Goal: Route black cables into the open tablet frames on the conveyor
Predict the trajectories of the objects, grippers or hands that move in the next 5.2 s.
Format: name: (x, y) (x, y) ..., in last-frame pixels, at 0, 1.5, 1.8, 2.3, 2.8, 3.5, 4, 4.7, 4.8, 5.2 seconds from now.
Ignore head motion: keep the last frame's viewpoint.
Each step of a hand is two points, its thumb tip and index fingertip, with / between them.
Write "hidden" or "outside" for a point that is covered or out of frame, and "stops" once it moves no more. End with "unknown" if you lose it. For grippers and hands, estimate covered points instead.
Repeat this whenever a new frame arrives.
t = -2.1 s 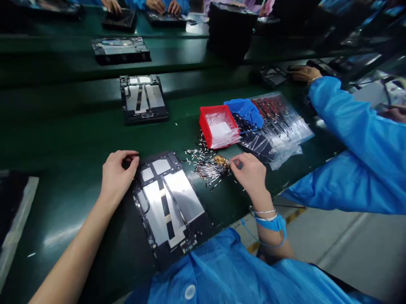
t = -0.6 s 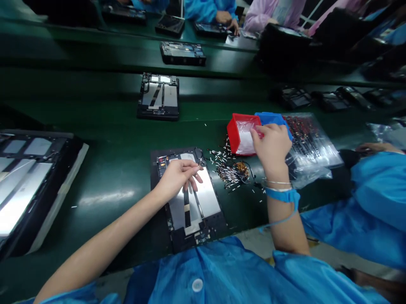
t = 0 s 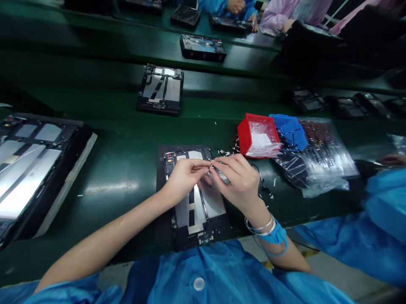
open tablet frame on black pad: (193, 198) (193, 198) (193, 198) (193, 198) (193, 198) (193, 198) (193, 198) (193, 198) (191, 191) (172, 171)
thin black cable: (211, 166) (212, 168) (189, 171) (173, 189) (174, 188) (175, 184) (175, 183) (176, 185) (175, 184) (152, 158)
left hand: (209, 171)/(218, 166) (213, 171)/(214, 178) (158, 175)/(164, 169) (161, 217)/(168, 203) (165, 215)/(170, 202) (174, 222)/(180, 199) (175, 220)/(181, 196) (160, 217)/(159, 193) (165, 225)/(160, 200) (148, 200)/(142, 175)
right hand: (215, 167)/(211, 165) (220, 165)/(212, 165) (194, 168)/(190, 163) (173, 189)/(172, 183) (176, 182)/(179, 182) (177, 179)/(176, 181) (179, 179)/(176, 179) (217, 200)/(222, 190) (213, 205)/(218, 191) (207, 197)/(203, 179)

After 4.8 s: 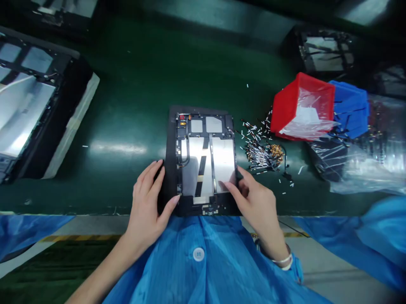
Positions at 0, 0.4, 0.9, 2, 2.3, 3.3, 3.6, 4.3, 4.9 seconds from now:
open tablet frame on black pad: (204, 163) (184, 135) hidden outside stops
thin black cable: (188, 151) (164, 117) hidden hidden hidden hidden hidden hidden hidden
thin black cable: hidden hidden hidden (282, 147) (319, 159) (287, 137) (273, 132) (262, 122) (256, 118)
left hand: (173, 192)/(170, 165) (157, 163)/(151, 134) unknown
right hand: (227, 181)/(234, 168) (227, 172)/(223, 151) (297, 169)/(287, 168) (289, 146)/(281, 144) (326, 155)/(324, 157) (303, 138)/(293, 133) (337, 107)/(318, 102) (271, 122)/(261, 120) (323, 103)/(315, 98)

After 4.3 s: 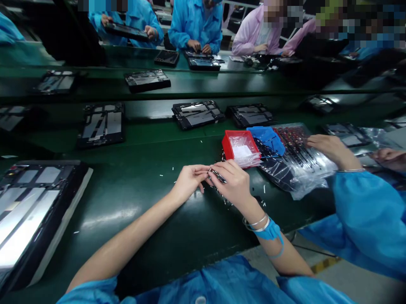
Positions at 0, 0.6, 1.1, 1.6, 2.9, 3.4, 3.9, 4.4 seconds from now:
open tablet frame on black pad: (198, 113) (198, 113) (191, 111) hidden (183, 200) stops
thin black cable: (209, 171) (207, 167) (223, 160) (227, 161) (160, 199) (160, 197) (162, 194) (161, 192)
left hand: (213, 175)/(215, 171) (204, 167)/(206, 170) (182, 133)/(181, 129) unknown
right hand: (212, 170)/(208, 170) (240, 149)/(236, 146) (226, 163)/(221, 158) (233, 162)/(227, 161) (158, 195)/(159, 194) (160, 190)/(161, 192) stops

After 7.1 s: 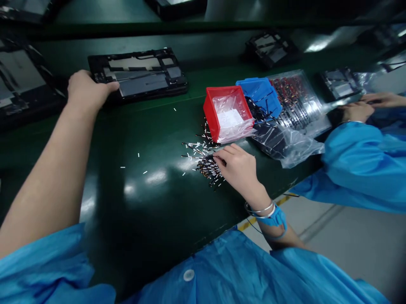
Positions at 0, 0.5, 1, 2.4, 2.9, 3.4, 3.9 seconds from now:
open tablet frame on black pad: (140, 74) (139, 79) hidden (165, 206) stops
thin black cable: hidden hidden (205, 153) (173, 181) (163, 184) (138, 177) (137, 206)
left hand: (113, 87)/(90, 82) (110, 85)/(110, 80) unknown
right hand: (218, 154)/(215, 160) (205, 153)/(204, 156) (209, 153)/(206, 152) (208, 153)/(203, 155) (163, 191)/(162, 191) (229, 129)/(226, 124) (135, 205)/(139, 209)

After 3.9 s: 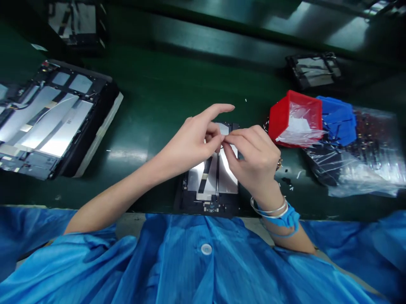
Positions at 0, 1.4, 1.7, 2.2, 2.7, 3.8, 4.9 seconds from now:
open tablet frame on black pad: (211, 171) (211, 171) (211, 171) (211, 171) (211, 171) (211, 171) (184, 67)
thin black cable: (223, 141) (197, 148) (197, 147) (198, 144) (198, 145) (197, 143) hidden
left hand: (220, 139)/(235, 112) (188, 180)/(194, 161) (191, 179)/(197, 158) (191, 179)/(197, 159) (189, 178)/(195, 162) (194, 170)/(200, 157) (149, 78)/(150, 58)
right hand: (223, 140)/(216, 147) (199, 143)/(201, 145) (201, 146)/(200, 147) (222, 126)/(217, 124) (199, 140)/(201, 142) (201, 138)/(201, 136) (264, 146)/(257, 148)

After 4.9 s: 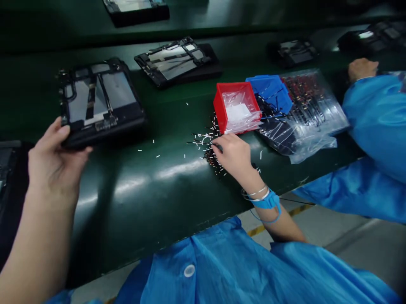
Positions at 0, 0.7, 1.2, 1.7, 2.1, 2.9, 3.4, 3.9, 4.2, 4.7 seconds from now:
open tablet frame on black pad: (101, 101) outside stops
open tablet frame on black pad: (174, 61) (174, 61) (174, 61) (174, 61) (174, 61) (174, 61) (132, 60) (173, 56) (191, 58) (108, 126)
thin black cable: hidden (204, 148) (185, 158) (182, 150) (180, 157) (191, 136) (204, 128) (202, 133) (203, 132) (218, 126)
left hand: (66, 126)/(59, 105) (157, 126)/(160, 125) (186, 160)/(192, 169) (182, 153)/(189, 143) (185, 161)/(186, 133) (145, 119)/(139, 103) (100, 61)/(97, 62) (149, 67)/(146, 58) (172, 67)/(170, 65) (100, 169)/(92, 167)
right hand: (215, 145)/(212, 148) (205, 145)/(208, 151) (186, 158)/(183, 159) (224, 119)/(222, 117) (177, 158)/(176, 161) (196, 135)/(191, 138) (215, 130)/(205, 128) (219, 129)/(206, 129) (220, 128)/(207, 128) (223, 126)/(216, 128)

